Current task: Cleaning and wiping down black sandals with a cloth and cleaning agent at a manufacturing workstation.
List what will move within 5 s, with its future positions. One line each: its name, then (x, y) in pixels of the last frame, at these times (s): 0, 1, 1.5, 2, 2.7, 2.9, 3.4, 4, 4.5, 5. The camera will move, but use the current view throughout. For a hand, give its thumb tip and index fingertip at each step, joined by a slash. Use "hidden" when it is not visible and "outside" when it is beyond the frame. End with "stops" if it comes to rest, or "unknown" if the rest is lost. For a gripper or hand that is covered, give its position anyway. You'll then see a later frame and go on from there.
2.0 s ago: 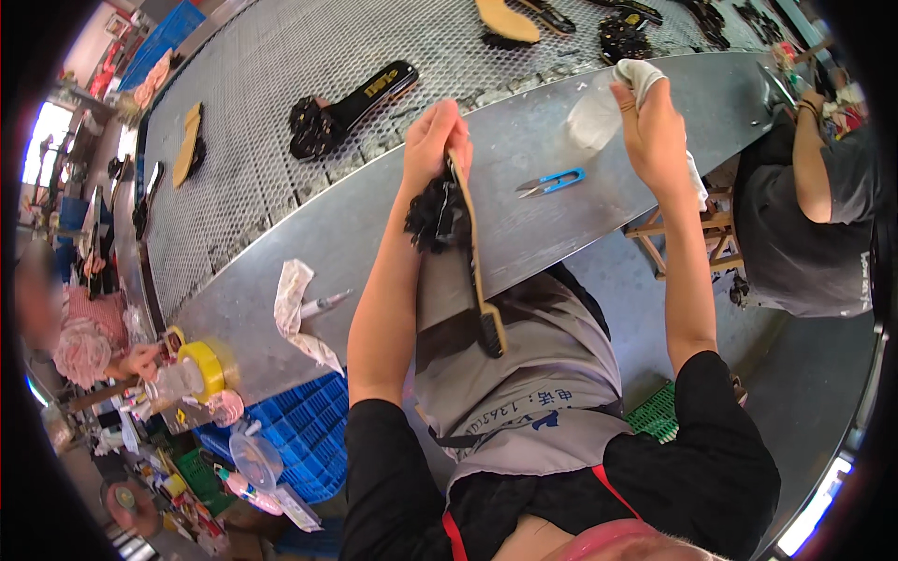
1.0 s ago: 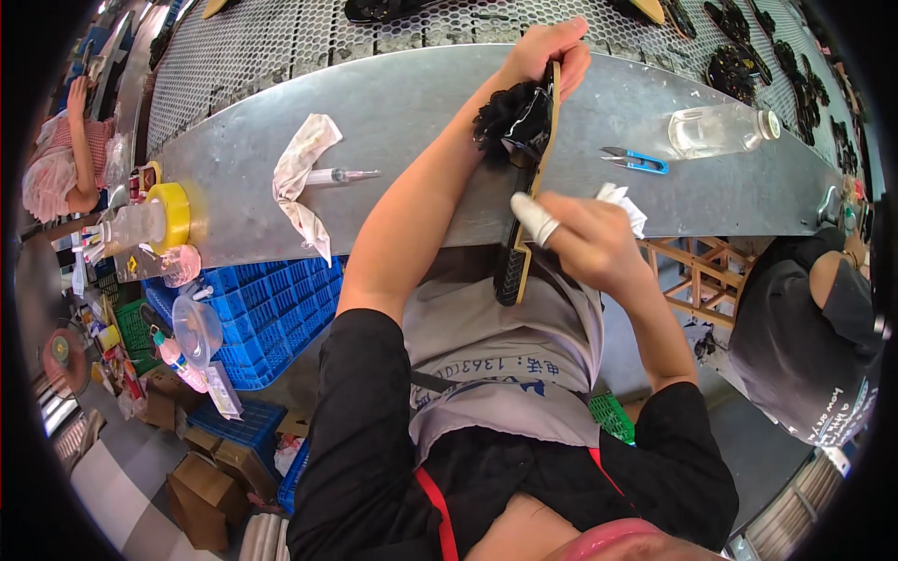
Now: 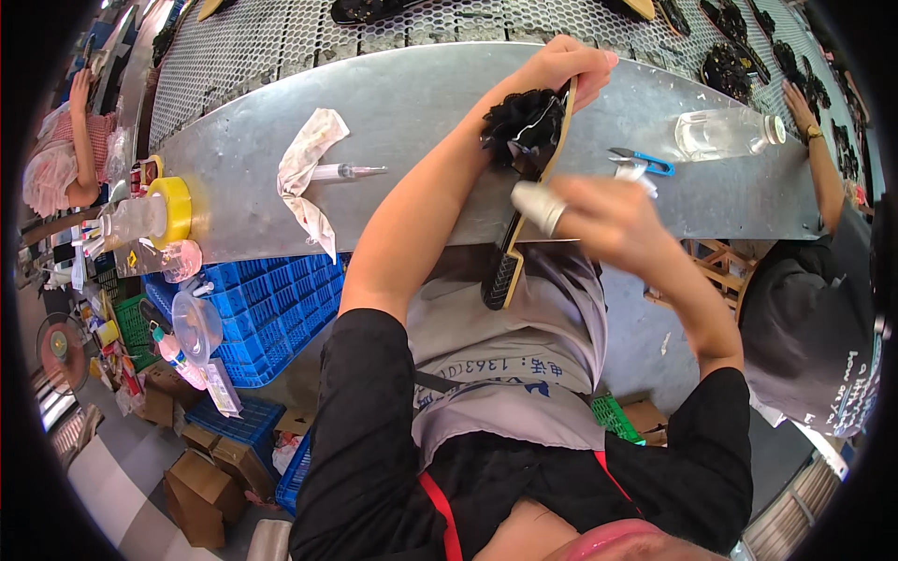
white wiping cloth: (543, 208) (556, 202) (564, 181) (558, 231) (596, 237) (610, 199) (623, 172) (622, 169) (613, 159) (609, 155)
left hand: (615, 59)/(566, 89) (618, 53)/(567, 82) (613, 56)/(564, 80) (610, 57)/(562, 83) (604, 53)/(554, 85) (605, 65)/(578, 98) (615, 81)/(616, 89) (606, 82)/(603, 84) (600, 79)/(596, 82) (600, 84)/(595, 86)
right hand: (562, 225)/(540, 205) (566, 211)/(541, 196) (568, 207)/(555, 191) (558, 238)/(529, 221) (609, 215)/(584, 197) (616, 176)/(597, 159) (618, 114)/(600, 107) (615, 114)/(601, 114) (631, 139)/(621, 134) (667, 132)/(657, 123)

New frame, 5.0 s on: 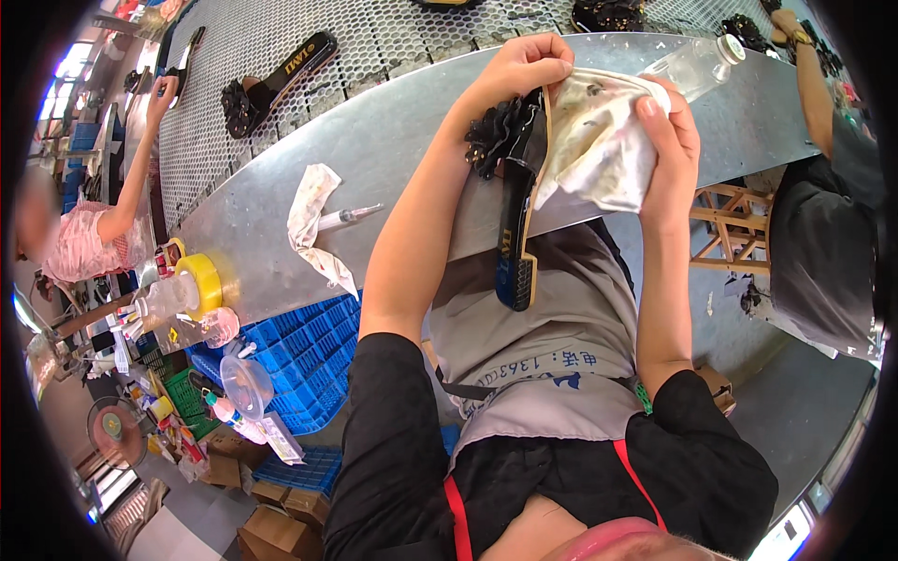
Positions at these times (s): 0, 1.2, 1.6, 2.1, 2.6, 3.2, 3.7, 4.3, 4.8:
black sandal with flower and tan sole: (521, 182) (504, 162) (498, 166) (502, 166) (504, 167) (511, 170) (512, 171) (521, 171) (496, 188)
white wiping cloth: (600, 137) (739, 54) (747, 79) (738, 142) (740, 54) (520, 165) (529, 165) (538, 171) (529, 214)
clear plastic bottle: (693, 67) (693, 81) (688, 84) (737, 68) (690, 81) stops
left hand: (571, 69)/(568, 72) (514, 13)/(526, 33) (491, 7)/(508, 39) (500, 7)/(517, 45) (498, 8)/(513, 48) (524, 18)/(509, 71) (521, 22)/(509, 79) (529, 26)/(518, 78) (409, 79)/(437, 123)
right hand: (648, 96)/(637, 90) (747, 72)/(741, 45) (729, 70)/(745, 67) (780, 100)/(772, 106) (723, 56)/(745, 50) (554, 185)/(524, 167) (554, 192)/(530, 173) (555, 188)/(538, 172) (565, 241)/(538, 212)

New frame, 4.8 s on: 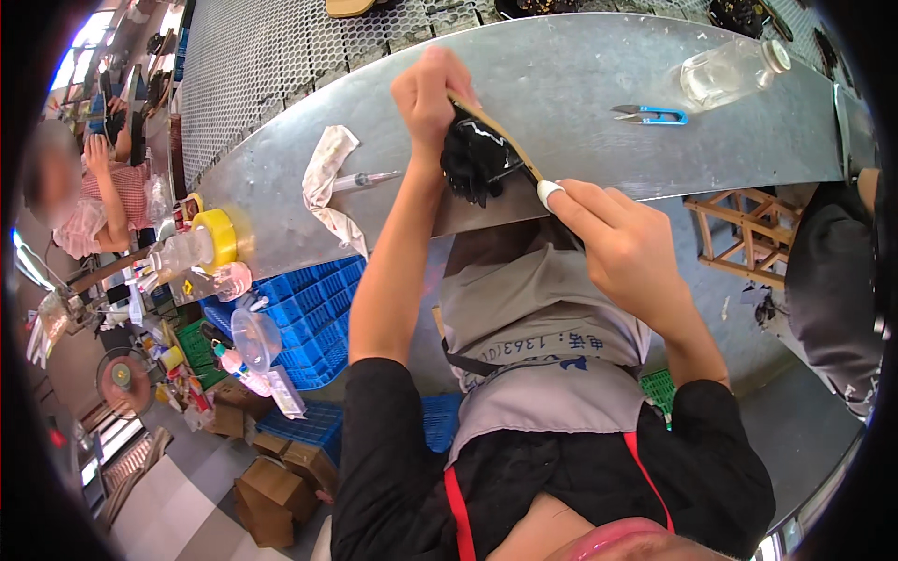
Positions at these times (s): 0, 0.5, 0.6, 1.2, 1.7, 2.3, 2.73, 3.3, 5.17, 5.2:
black sandal with flower and tan sole: (516, 163) (506, 186) (504, 188) (518, 179) (520, 170) (518, 175) (521, 175) (523, 174) (524, 185) (524, 186)
white wiping cloth: (549, 194) (533, 218) (529, 220) (548, 202) (543, 190) (539, 198) (547, 198) (547, 190) (537, 172) (538, 174)
left hand: (433, 47)/(460, 92) (494, 201)/(484, 169) (484, 212)/(486, 174) (487, 181)/(492, 162) (500, 176)/(498, 153) (497, 182)/(495, 157) (499, 179)/(497, 155) (493, 174)/(498, 154) (506, 180)/(497, 158) (506, 180)/(497, 158)
right hand: (583, 225)/(557, 192) (565, 253)/(543, 220) (563, 255)/(541, 222) (582, 240)/(554, 204) (587, 234)/(557, 201) (587, 239)/(551, 207) (598, 238)/(557, 204) (584, 225)/(546, 190) (548, 191)/(538, 173) (548, 190)/(539, 173)

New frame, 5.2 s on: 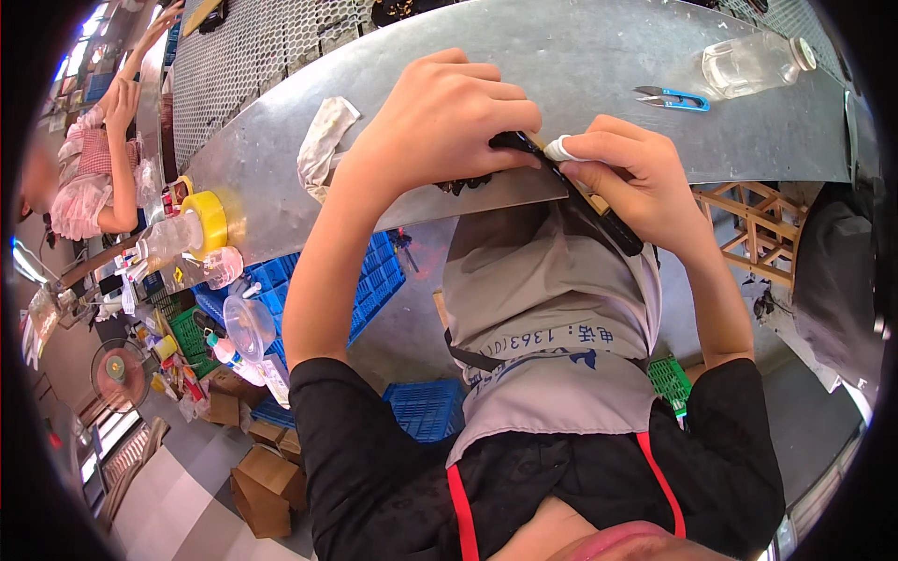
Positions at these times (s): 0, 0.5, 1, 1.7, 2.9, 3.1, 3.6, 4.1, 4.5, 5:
black sandal with flower and tan sole: (543, 161) (545, 158) (544, 155) (545, 151) (551, 162) (544, 171) (556, 160) (558, 161) (579, 165) (606, 166)
white wiping cloth: (560, 149) (561, 140) (555, 143) (575, 167) (585, 173) (755, 138) (789, 50) (763, 106) (772, 108) (806, 77)
clear plastic bottle: (754, 65) (754, 65) (754, 65) (754, 65) (754, 65) (754, 65) (746, 62) (773, 61) (789, 64) (781, 82)
left hand: (523, 154)/(515, 130) (525, 155)/(517, 130) (523, 155)/(515, 129) (525, 152)/(517, 127) (521, 160)/(519, 130) (511, 164)/(508, 138) (526, 151)/(516, 125) (536, 153)/(523, 127) (553, 154)/(540, 127) (577, 154)/(566, 127)
right hand: (571, 167)/(561, 148) (568, 160)/(559, 146) (570, 162)/(562, 143) (593, 181)/(579, 164) (624, 195)/(597, 170) (731, 112)/(742, 78) (764, 52)/(790, 47) (808, 87)/(803, 91) (804, 87)/(804, 98) (787, 67)/(805, 65)

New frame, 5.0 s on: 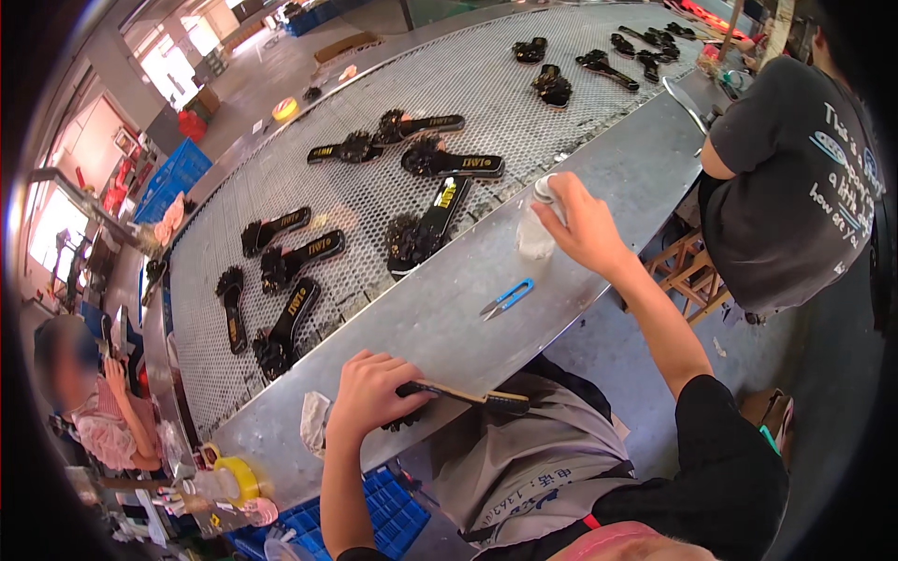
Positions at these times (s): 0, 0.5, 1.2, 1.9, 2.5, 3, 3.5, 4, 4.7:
black sandal with flower and tan sole: (449, 393) (459, 377) (453, 377) (451, 375) (452, 380) (438, 377) (433, 379) stops
white wiping cloth: (550, 196) (493, 338) (456, 370) (462, 372) (472, 382) (454, 373) (443, 372) (441, 373) (435, 370)
left hand: (428, 396)/(411, 386) (438, 381)/(422, 369) (440, 383)/(427, 373) (439, 382)/(426, 371) (436, 384)/(427, 373) (437, 384)/(426, 372) (435, 385)/(425, 374) (434, 386)/(426, 373) (433, 383)/(437, 340)
right hand: (532, 211)/(543, 188) (515, 330)/(498, 323) (488, 377)/(460, 372) (499, 378)/(468, 378) (507, 391)/(474, 380) (498, 386)/(460, 378) (487, 384)/(447, 374) (486, 385)/(444, 375) (479, 380)/(442, 372)

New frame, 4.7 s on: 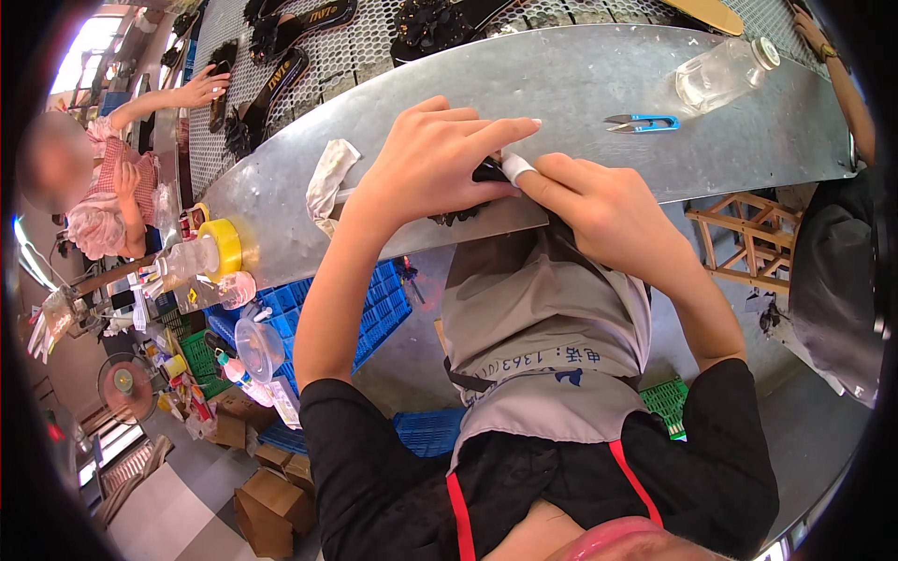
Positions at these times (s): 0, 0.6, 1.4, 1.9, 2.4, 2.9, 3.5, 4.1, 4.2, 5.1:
black sandal with flower and tan sole: (494, 173) (529, 191) (519, 186) (523, 185) (524, 184) (523, 181) (524, 177) (524, 181) (524, 182) (540, 159)
white wiping cloth: (515, 167) (636, 214) (546, 168) (538, 167) (548, 174) (541, 179) (548, 180) (534, 166) (543, 177) (638, 249)
left hand: (499, 182)/(534, 130) (508, 186)/(518, 153) (508, 186)/(516, 153) (507, 188)/(515, 155) (507, 185)/(515, 155) (509, 186)/(512, 156) (508, 185)/(510, 157) (507, 183)/(508, 158) (509, 183)/(508, 158) (646, 202)/(667, 186)
right hand: (563, 209)/(525, 175) (647, 221)/(627, 213) (547, 180)/(535, 179) (549, 184)/(538, 170) (559, 188)/(548, 178) (559, 195)/(545, 177) (563, 195)/(550, 178) (551, 184)/(539, 169) (559, 192)/(546, 174) (651, 213)/(642, 204)

